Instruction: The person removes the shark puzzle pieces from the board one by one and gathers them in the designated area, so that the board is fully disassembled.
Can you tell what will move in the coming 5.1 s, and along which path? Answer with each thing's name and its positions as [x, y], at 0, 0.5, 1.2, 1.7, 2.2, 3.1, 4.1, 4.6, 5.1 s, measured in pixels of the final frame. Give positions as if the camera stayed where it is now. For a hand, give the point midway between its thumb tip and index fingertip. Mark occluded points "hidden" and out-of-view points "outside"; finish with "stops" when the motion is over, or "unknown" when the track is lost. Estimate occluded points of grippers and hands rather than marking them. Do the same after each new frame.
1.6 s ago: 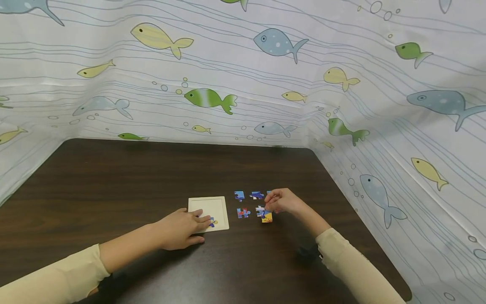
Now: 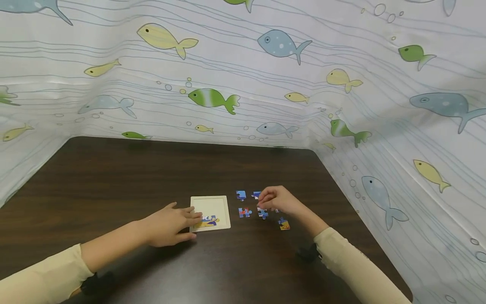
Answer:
blue, white and yellow edge puzzle piece: [212, 220] [212, 220] [211, 223] [214, 221] [253, 216] [269, 226] stops
left hand: [194, 231] [192, 235] [192, 236] [193, 235] [193, 235] [193, 234] [193, 228] [186, 230] [184, 231]
right hand: [255, 206] [214, 214] [208, 216] [212, 214] [250, 211] [265, 221] [252, 215] [213, 215] [198, 214]

